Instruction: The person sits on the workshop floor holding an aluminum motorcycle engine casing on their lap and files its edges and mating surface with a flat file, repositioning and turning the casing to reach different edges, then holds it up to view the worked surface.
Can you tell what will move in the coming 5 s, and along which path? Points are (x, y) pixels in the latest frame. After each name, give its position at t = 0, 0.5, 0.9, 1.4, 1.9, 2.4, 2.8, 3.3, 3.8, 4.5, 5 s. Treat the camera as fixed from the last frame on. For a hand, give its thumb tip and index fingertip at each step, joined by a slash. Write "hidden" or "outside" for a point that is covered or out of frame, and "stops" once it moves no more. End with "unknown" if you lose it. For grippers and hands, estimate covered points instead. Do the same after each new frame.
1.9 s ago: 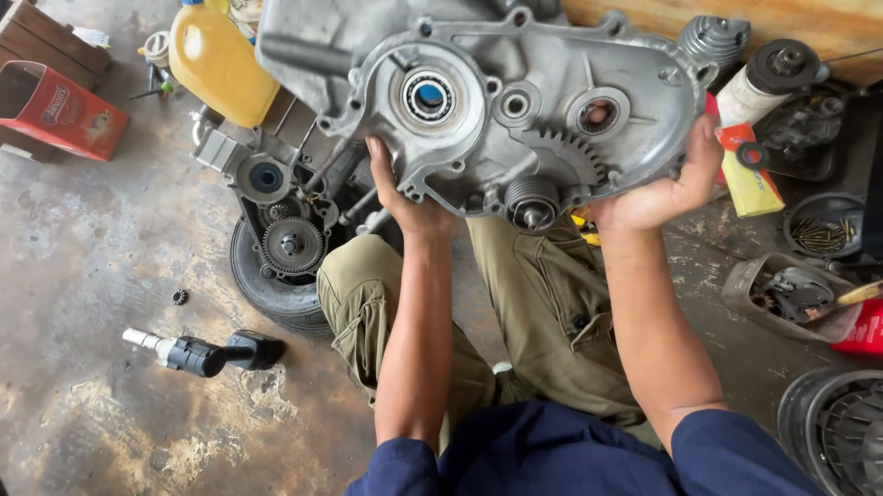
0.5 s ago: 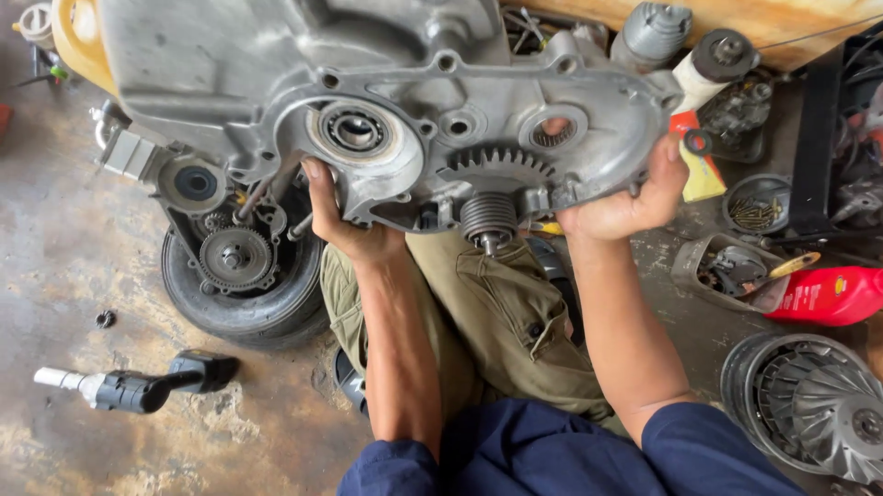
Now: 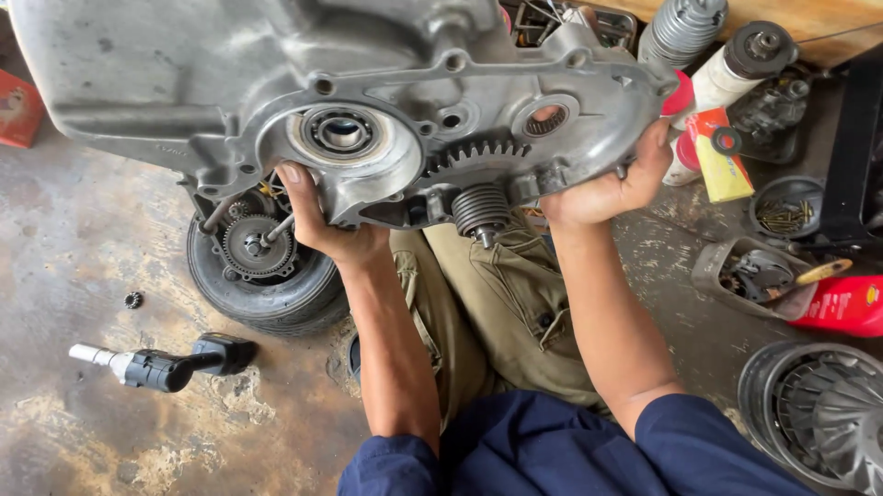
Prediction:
aluminum engine casing: (379, 107) (363, 105) (360, 116) (384, 129) (392, 101) (448, 93) (448, 97) (389, 133) (383, 142) stops
left hand: (293, 158)/(288, 121) (267, 181)/(287, 146) (289, 195)/(271, 139) (343, 207)/(349, 159) (317, 167)/(329, 132) (350, 124)/(356, 97) (347, 146)/(355, 128) (338, 213)/(340, 160) (334, 213)/(339, 169) stops
right hand: (666, 131)/(648, 76) (647, 132)/(626, 83) (628, 85)/(579, 38) (627, 61)/outside (628, 88)/(583, 43) (611, 139)/(584, 104) (622, 131)/(591, 91) (634, 100)/(575, 40) (659, 146)/(654, 55) (569, 230)/(615, 199) (540, 231)/(629, 185)

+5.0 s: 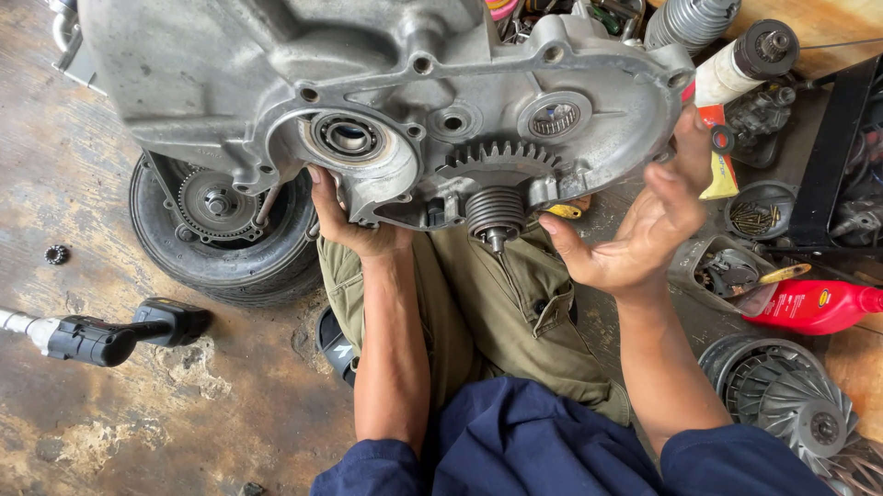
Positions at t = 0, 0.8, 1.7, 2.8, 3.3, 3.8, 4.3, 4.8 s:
aluminum engine casing: (395, 102) (405, 98) (414, 88) (410, 89) (405, 87) (372, 94) (360, 93) (365, 90)
left hand: (312, 175)/(327, 126) (319, 176)/(336, 128) (331, 174)/(337, 127) (327, 172)/(344, 120) (326, 174)/(336, 119) (309, 166)/(331, 114) (306, 160)/(325, 127) (307, 162)/(316, 125)
right hand: (544, 213)/(649, 172) (546, 192)/(594, 165) (561, 159)/(609, 181) (579, 166)/(680, 99) (574, 166)/(671, 102) (550, 186)/(634, 139) (534, 189)/(607, 148) (537, 181)/(598, 139)

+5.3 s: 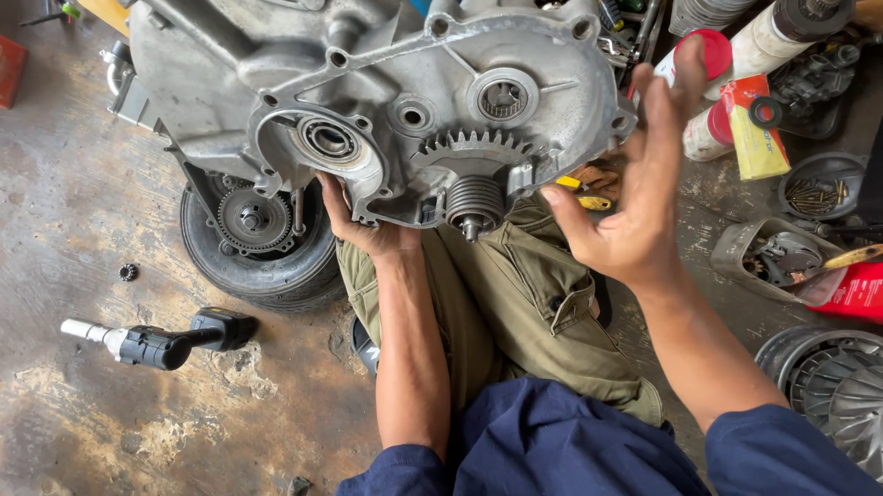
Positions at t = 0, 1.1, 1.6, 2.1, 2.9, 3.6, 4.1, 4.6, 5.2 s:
aluminum engine casing: (370, 105) (372, 103) (377, 105) (376, 105) (375, 105) (378, 107) (385, 96) (416, 75) (414, 127)
left hand: (323, 178)/(330, 135) (321, 179)/(329, 137) (324, 181)/(335, 132) (323, 183)/(333, 137) (319, 183)/(327, 141) (322, 184)/(333, 140) (326, 177)/(336, 137) (330, 144)/(355, 108) (319, 143)/(349, 126)
right hand: (541, 178)/(658, 77) (535, 198)/(628, 109) (559, 188)/(618, 99) (599, 155)/(614, 96) (589, 168)/(610, 98) (603, 158)/(609, 100) (584, 150)/(613, 86) (590, 164)/(629, 106) (566, 240)/(623, 209)

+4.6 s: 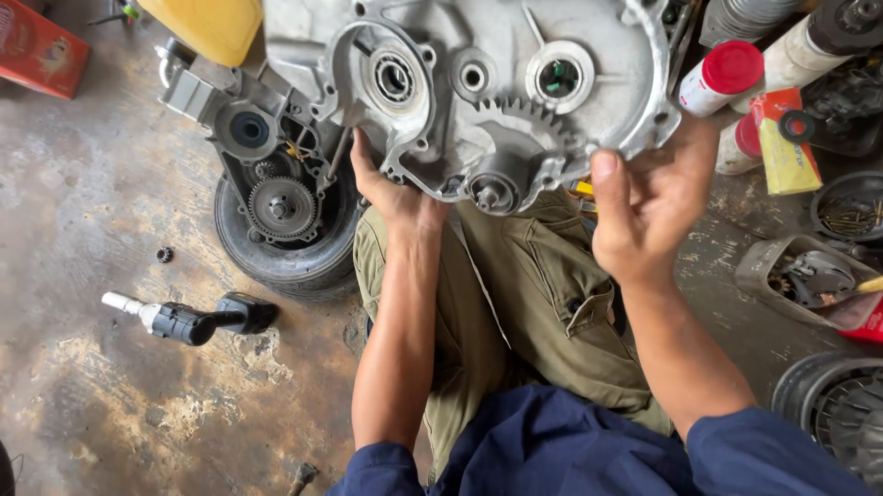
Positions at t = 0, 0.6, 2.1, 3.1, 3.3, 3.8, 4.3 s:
aluminum engine casing: (441, 69) (439, 120) (405, 131) (403, 128) (400, 129) (403, 129) (388, 135)
small dark bolt: hidden (623, 244) (561, 203) (559, 197) (558, 195) (559, 195) (624, 152)
left hand: (359, 135)/(385, 101) (350, 134)/(379, 119) (315, 154)/(315, 150) (308, 154)/(329, 155) (304, 152)/(328, 153) (308, 156)/(328, 156) (301, 168)/(317, 162)
right hand: (606, 158)/(649, 100) (584, 235)/(644, 206) (566, 204)/(590, 142) (550, 201)/(542, 201) (548, 205)/(562, 203) (542, 201)/(541, 200) (614, 145)/(606, 136)

